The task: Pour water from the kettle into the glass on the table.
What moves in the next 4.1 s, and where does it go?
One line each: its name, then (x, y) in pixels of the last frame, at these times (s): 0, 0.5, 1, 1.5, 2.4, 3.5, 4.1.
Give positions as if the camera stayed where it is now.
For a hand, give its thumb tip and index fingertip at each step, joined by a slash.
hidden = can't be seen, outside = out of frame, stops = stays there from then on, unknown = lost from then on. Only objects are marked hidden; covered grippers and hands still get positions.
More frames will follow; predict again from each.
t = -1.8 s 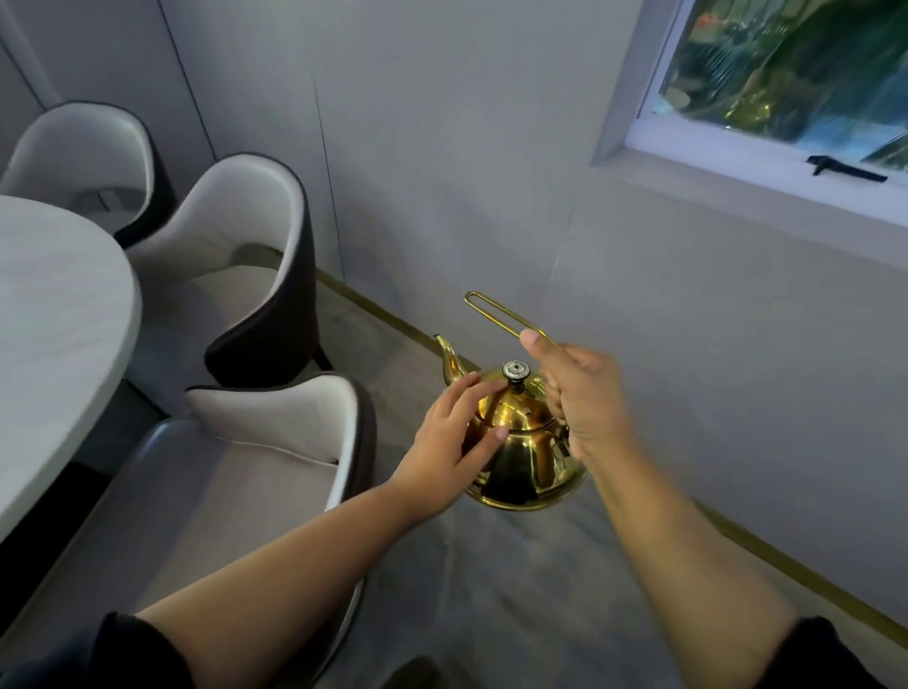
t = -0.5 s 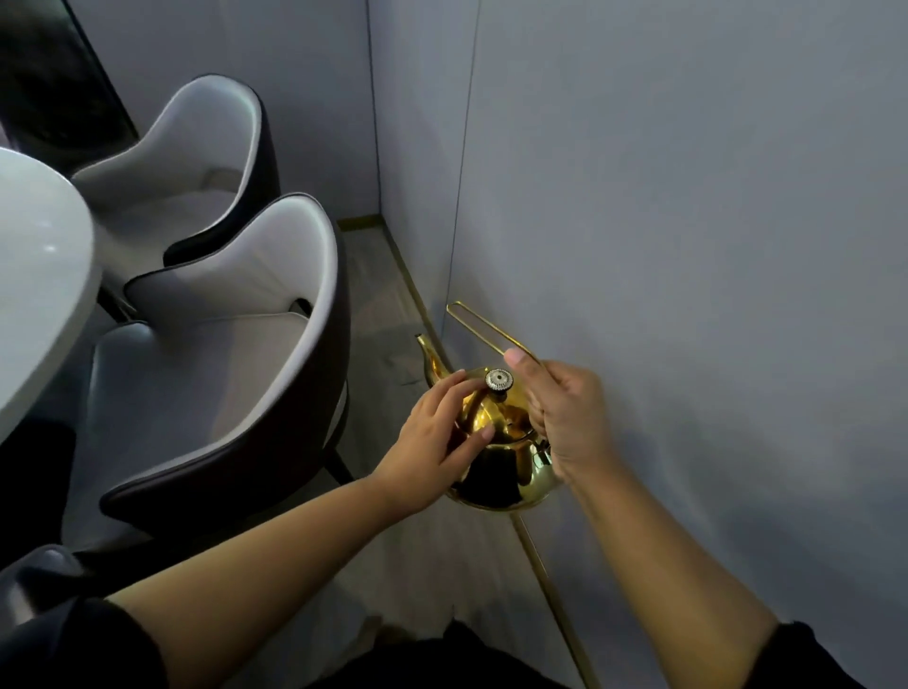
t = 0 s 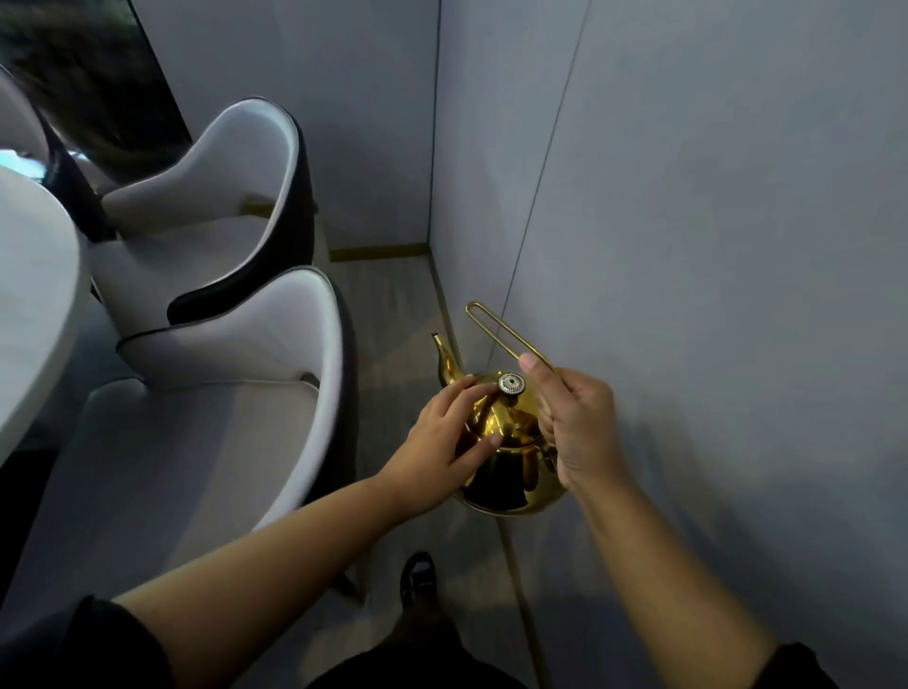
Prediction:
gold metal kettle: (508, 445) (427, 230) (327, 155) (222, 136) (190, 84) (166, 52) (118, 58)
left hand: (500, 436)/(496, 384) (423, 239)/(414, 209) (324, 165)/(300, 148) (218, 148)/(188, 138) (177, 91)/(151, 83) (155, 64)/(129, 60) (106, 66)/(81, 78)
right hand: (525, 355)/(545, 417) (427, 171)/(439, 193) (307, 106)/(336, 120) (193, 91)/(222, 97) (155, 49)/(183, 47) (132, 28)/(156, 17) (77, 29)/(103, 23)

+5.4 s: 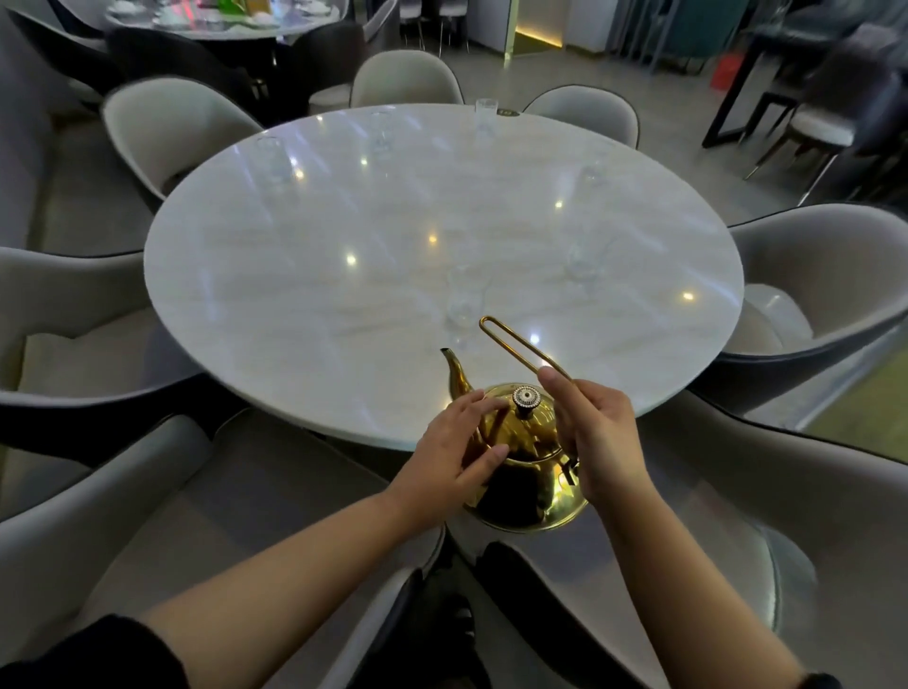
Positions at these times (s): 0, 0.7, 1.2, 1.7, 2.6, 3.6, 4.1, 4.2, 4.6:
gold metal kettle: (526, 457) (566, 338) (543, 304) (538, 288) (540, 277) stops
left hand: (510, 445)/(508, 399) (541, 340)/(542, 300) (525, 314)/(528, 273) (518, 293)/(519, 265) (513, 275)/(518, 261) stops
right hand: (541, 370)/(569, 420) (562, 251)/(593, 286) (534, 221)/(566, 250) (501, 208)/(528, 240) (489, 206)/(524, 223) (485, 207)/(520, 233) stops

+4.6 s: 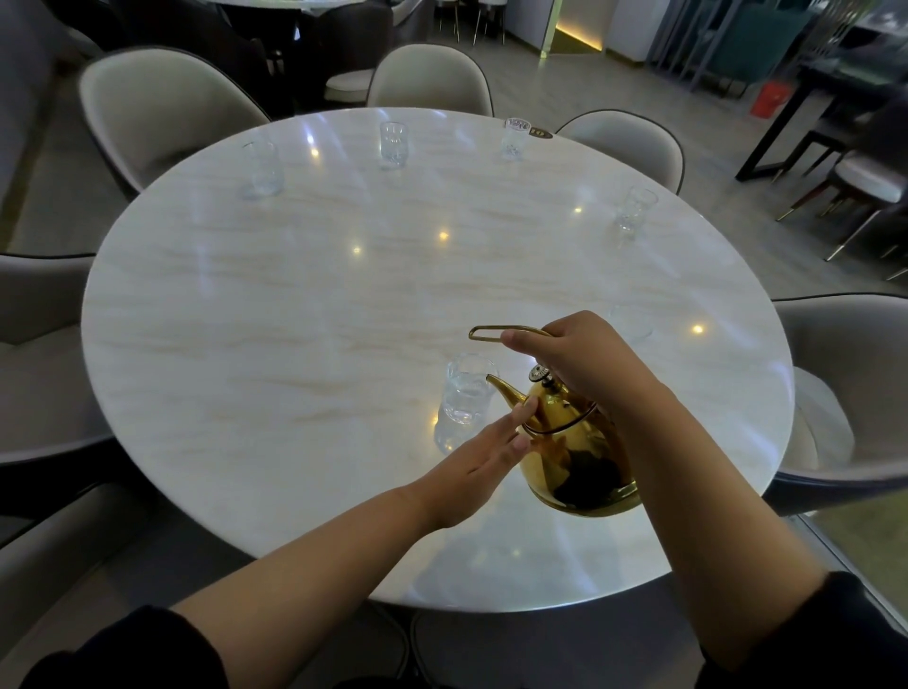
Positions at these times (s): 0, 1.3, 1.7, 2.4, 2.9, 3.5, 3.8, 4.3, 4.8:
gold metal kettle: (573, 440) (623, 506) (714, 541) (738, 408) (736, 368) (742, 361) (740, 362) (744, 357) (749, 352)
left hand: (530, 431)/(537, 395) (607, 502)/(600, 446) (695, 537)/(680, 474) (725, 403)/(716, 368) (723, 361)/(712, 333) (720, 356)/(709, 331) stops
right hand: (501, 328)/(542, 366) (645, 408)/(675, 465) (732, 430)/(746, 483) (742, 308)/(754, 348) (716, 272)/(724, 308) (699, 270)/(723, 303) (694, 270)/(710, 307) (690, 271)/(718, 302) (687, 270)/(718, 298)

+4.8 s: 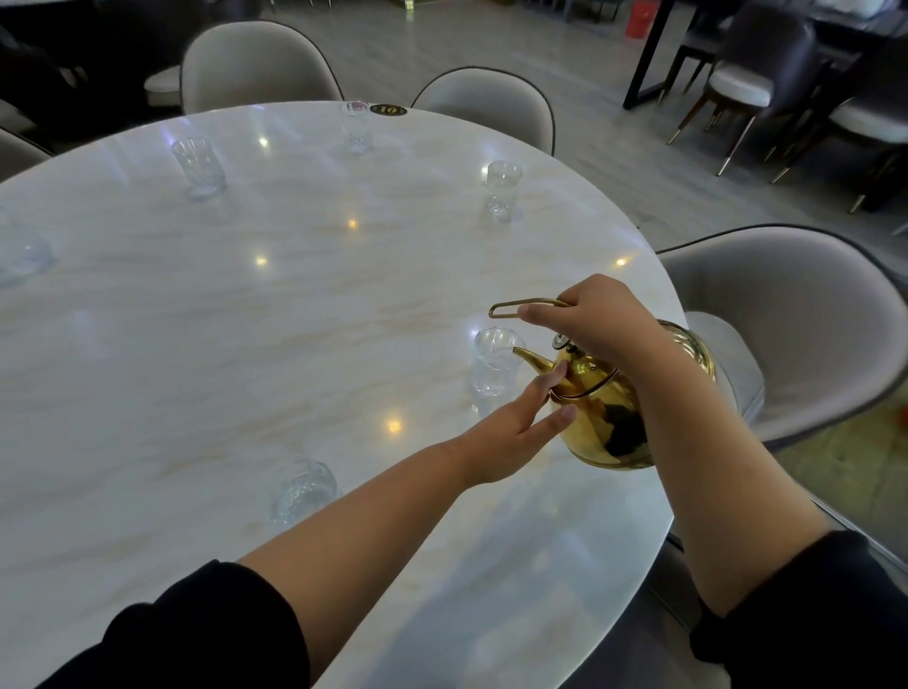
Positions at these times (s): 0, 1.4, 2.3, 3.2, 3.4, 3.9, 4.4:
gold metal kettle: (610, 398) (609, 397) (590, 438) outside outside (276, 613) (293, 323)
left hand: (576, 406)/(565, 361) (575, 407)/(563, 360) (575, 430)/(569, 382) outside/(443, 617) outside/(359, 647) (243, 620)/(253, 492) (290, 323)/(273, 275)
right hand: (520, 305)/(563, 334) (514, 305)/(556, 333) (582, 326)/(599, 372) (456, 618)/outside (340, 661)/outside (172, 443)/(264, 476) (246, 206)/(296, 252)

